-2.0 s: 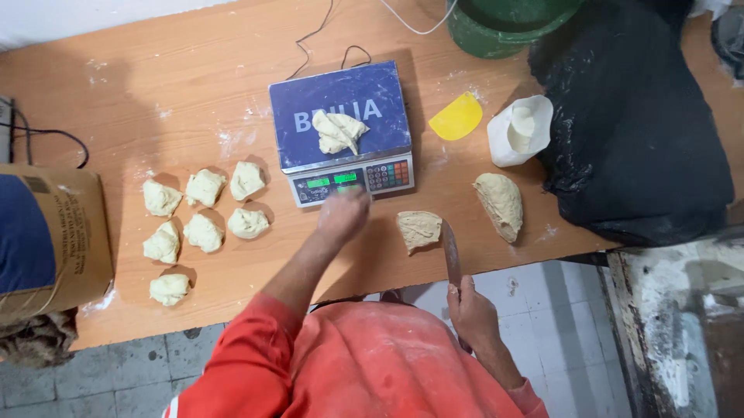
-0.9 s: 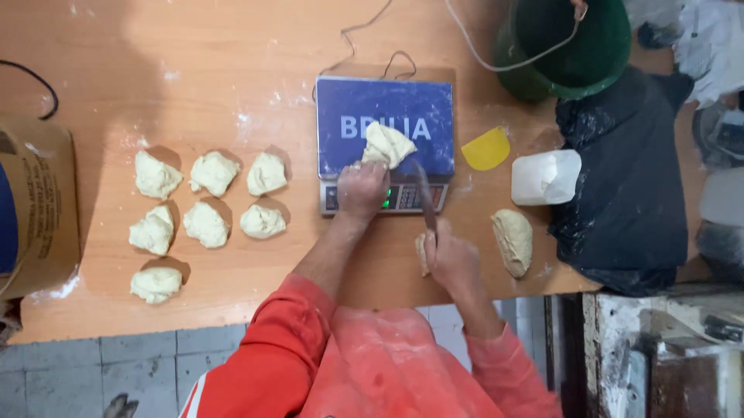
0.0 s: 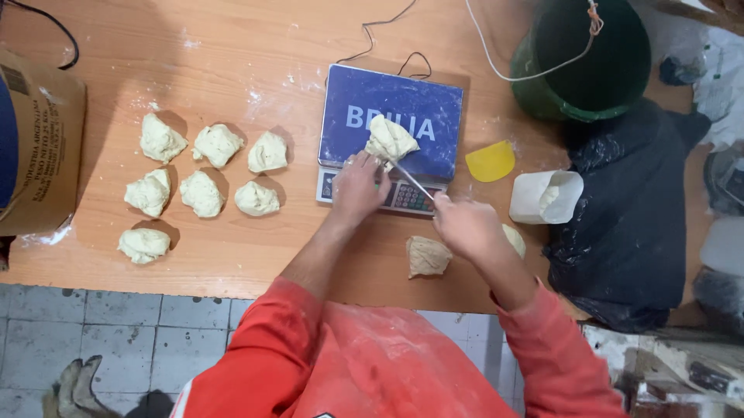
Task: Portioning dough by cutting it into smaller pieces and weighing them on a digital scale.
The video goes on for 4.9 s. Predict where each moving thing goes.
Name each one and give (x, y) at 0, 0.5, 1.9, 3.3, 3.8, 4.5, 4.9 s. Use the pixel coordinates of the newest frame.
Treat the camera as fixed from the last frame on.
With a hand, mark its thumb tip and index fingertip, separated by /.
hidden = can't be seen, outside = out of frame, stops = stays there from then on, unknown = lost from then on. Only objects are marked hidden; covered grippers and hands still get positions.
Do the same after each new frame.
kitchen knife: (421, 188) (464, 274) (431, 195) (476, 260) (442, 178) (428, 253) (427, 262)
folded dough portion: (391, 140) (393, 143) (396, 144) (398, 139) (398, 139) (309, 252) (230, 237)
left hand: (382, 172)/(376, 167) (407, 254)/(406, 247) (400, 171)/(391, 164) (420, 248)/(409, 236) (364, 157)/(349, 139) (325, 268)/(323, 246) (248, 244)/(234, 229)
right hand: (439, 210)/(442, 202) (467, 292)/(471, 290) (448, 218)/(454, 215) (478, 283)/(484, 282) (441, 197)/(445, 201) (427, 272)/(430, 272) (422, 280)/(425, 280)

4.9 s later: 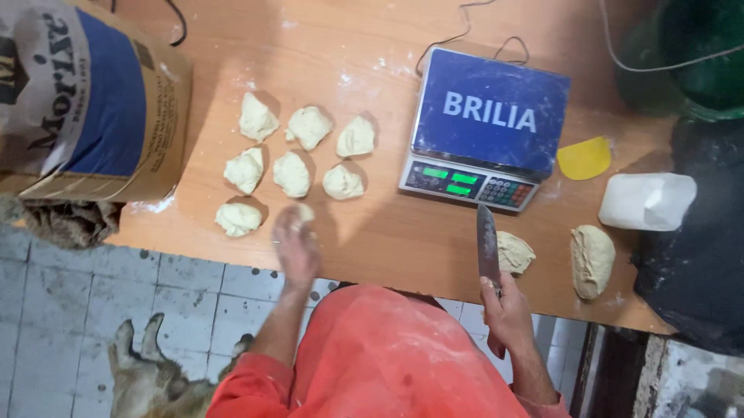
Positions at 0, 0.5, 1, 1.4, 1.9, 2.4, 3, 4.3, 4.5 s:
kitchen knife: (489, 261) (508, 267) (498, 260) (495, 248) (502, 276) (498, 283) (480, 283) (480, 249) (490, 200)
squarish dough chunk: (509, 253) (509, 253) (497, 251) (503, 245) (494, 265) (482, 111) (482, 111) (482, 111) (481, 120)
left hand: (308, 227)/(297, 210) (435, 272)/(438, 252) (485, 255)/(487, 227) (501, 260)/(494, 234) (497, 275)/(482, 262) (458, 94)/(438, 80) (435, 258)/(439, 251) (471, 148)/(461, 132) (465, 143)/(461, 128)
right hand: (484, 280)/(485, 280) (503, 290)/(508, 291) (502, 291)/(506, 279) (498, 276)/(499, 274) (506, 307)/(511, 304) (498, 312)/(505, 307) (479, 308)/(487, 306) (478, 272)/(483, 270) (489, 228)/(497, 227)

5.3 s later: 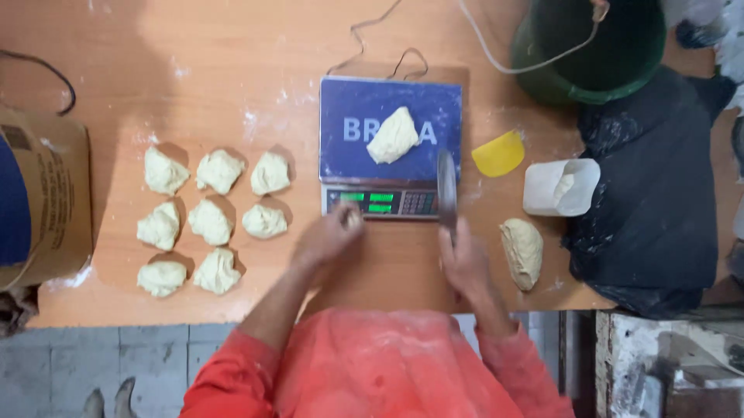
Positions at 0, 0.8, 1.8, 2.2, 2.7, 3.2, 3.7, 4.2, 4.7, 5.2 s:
kitchen knife: (448, 203) (500, 299) (381, 217) (433, 265) (492, 296) (546, 288) (543, 295) (496, 275) (406, 288) (393, 284)
squarish dough chunk: (393, 136) (393, 136) (343, 181) (274, 261) (280, 269) (270, 275) stops
large oblong dough piece: (522, 252) (522, 252) (522, 252) (522, 252) (522, 252) (509, 250) (514, 266) (402, 272) (404, 264) (400, 263)
left hand: (359, 223)/(359, 214) (466, 258)/(464, 253) (309, 159)/(341, 150) (278, 260)/(269, 252) (295, 269)/(279, 252) (502, 235)/(491, 211) (517, 269)/(503, 246) (396, 285)/(378, 253) (378, 285)/(377, 258) (372, 276)/(363, 253)
right hand: (442, 231)/(445, 229) (487, 320)/(487, 328) (402, 256)/(403, 242) (432, 295)/(434, 290) (480, 317)/(484, 319) (543, 311)/(547, 315) (540, 314)/(541, 314) (502, 299)/(503, 291) (417, 323)/(424, 313) (403, 313)/(405, 298)

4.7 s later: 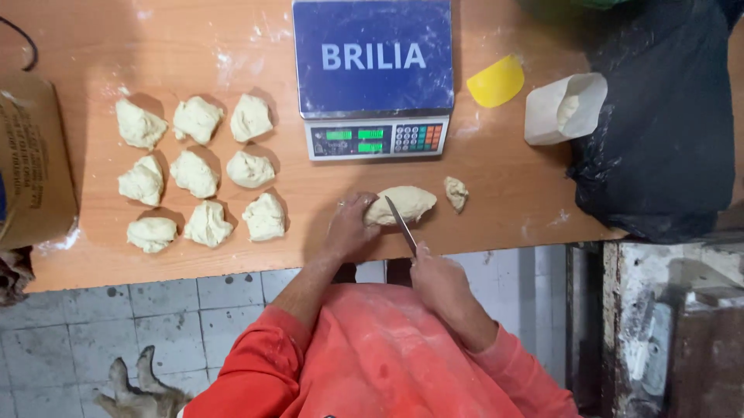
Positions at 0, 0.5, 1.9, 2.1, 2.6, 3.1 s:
kitchen knife: (405, 230) (393, 228) (457, 217) (456, 208) (450, 210) (424, 196)
rounded dough portion: hidden (366, 212) (384, 68) stops
left hand: (376, 228)/(374, 201) (370, 220)/(360, 198) (367, 232)/(363, 211) (364, 217)/(360, 191) (380, 221)/(382, 206) (393, 116)/(376, 113)
right hand: (417, 263)/(424, 254) (404, 255)/(405, 242) (464, 245)/(470, 242) (465, 237)/(469, 230) (460, 235)/(463, 227) (425, 228)/(431, 221)

